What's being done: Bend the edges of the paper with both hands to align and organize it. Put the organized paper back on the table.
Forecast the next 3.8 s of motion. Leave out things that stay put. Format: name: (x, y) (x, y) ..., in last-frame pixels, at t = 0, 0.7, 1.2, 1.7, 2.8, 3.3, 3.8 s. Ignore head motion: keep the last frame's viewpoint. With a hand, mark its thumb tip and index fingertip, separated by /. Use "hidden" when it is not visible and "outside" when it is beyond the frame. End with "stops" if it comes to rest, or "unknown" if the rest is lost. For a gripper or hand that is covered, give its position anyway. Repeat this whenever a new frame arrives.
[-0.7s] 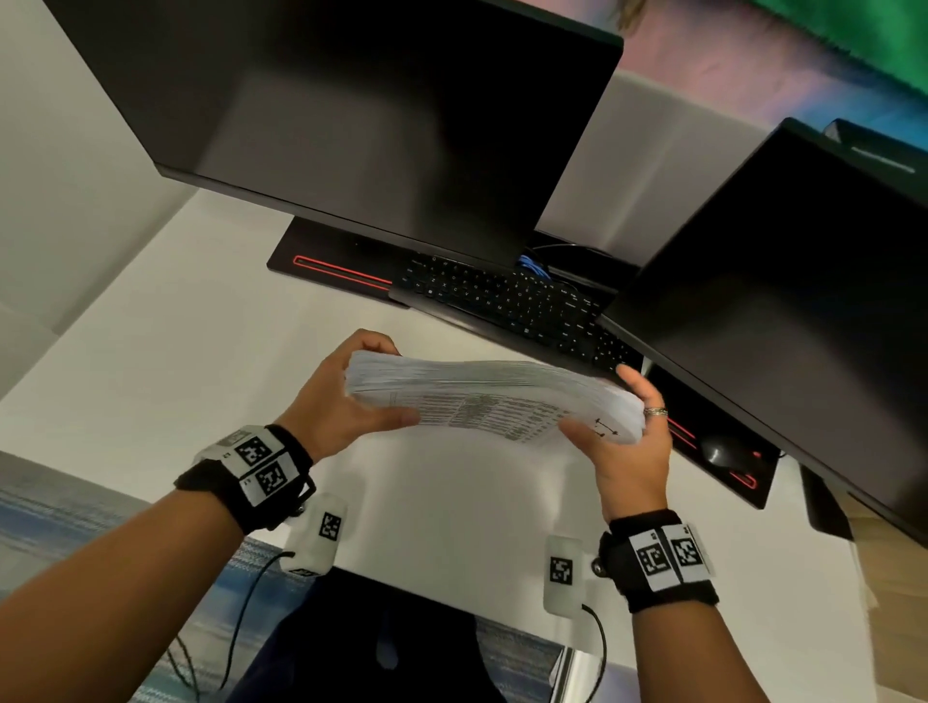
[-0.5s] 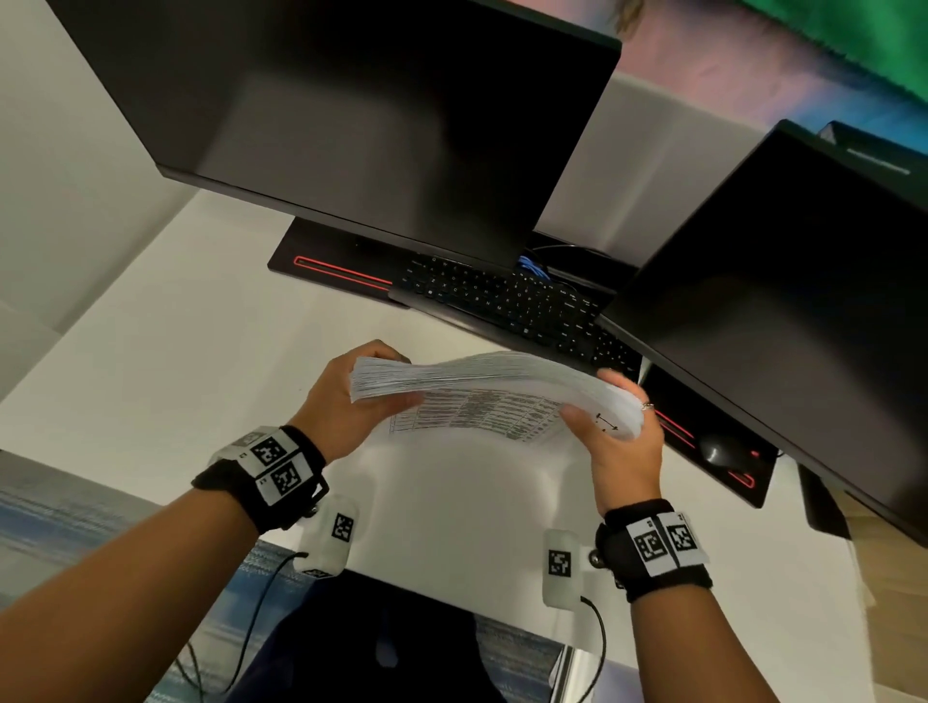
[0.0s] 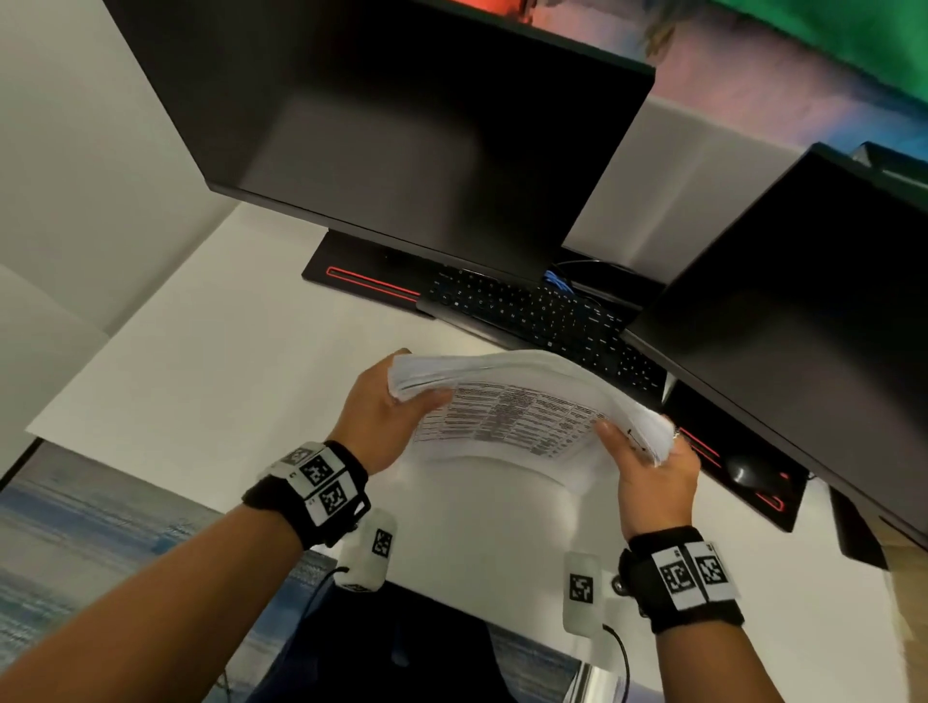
stack of printed white paper: (519, 410) (467, 472) (507, 385) (508, 401) (378, 368) (348, 349) (354, 361)
left hand: (448, 391)/(438, 380) (385, 420)/(383, 410) (428, 367)/(399, 333) (416, 375)/(409, 346) (282, 345)/(289, 335) (250, 332)/(259, 322) (319, 285)/(332, 287)
right hand: (601, 426)/(620, 408) (543, 467)/(546, 457) (571, 433)/(612, 404) (571, 441)/(593, 417) (463, 378)/(462, 375) (423, 377)/(435, 372) (426, 330)/(435, 327)

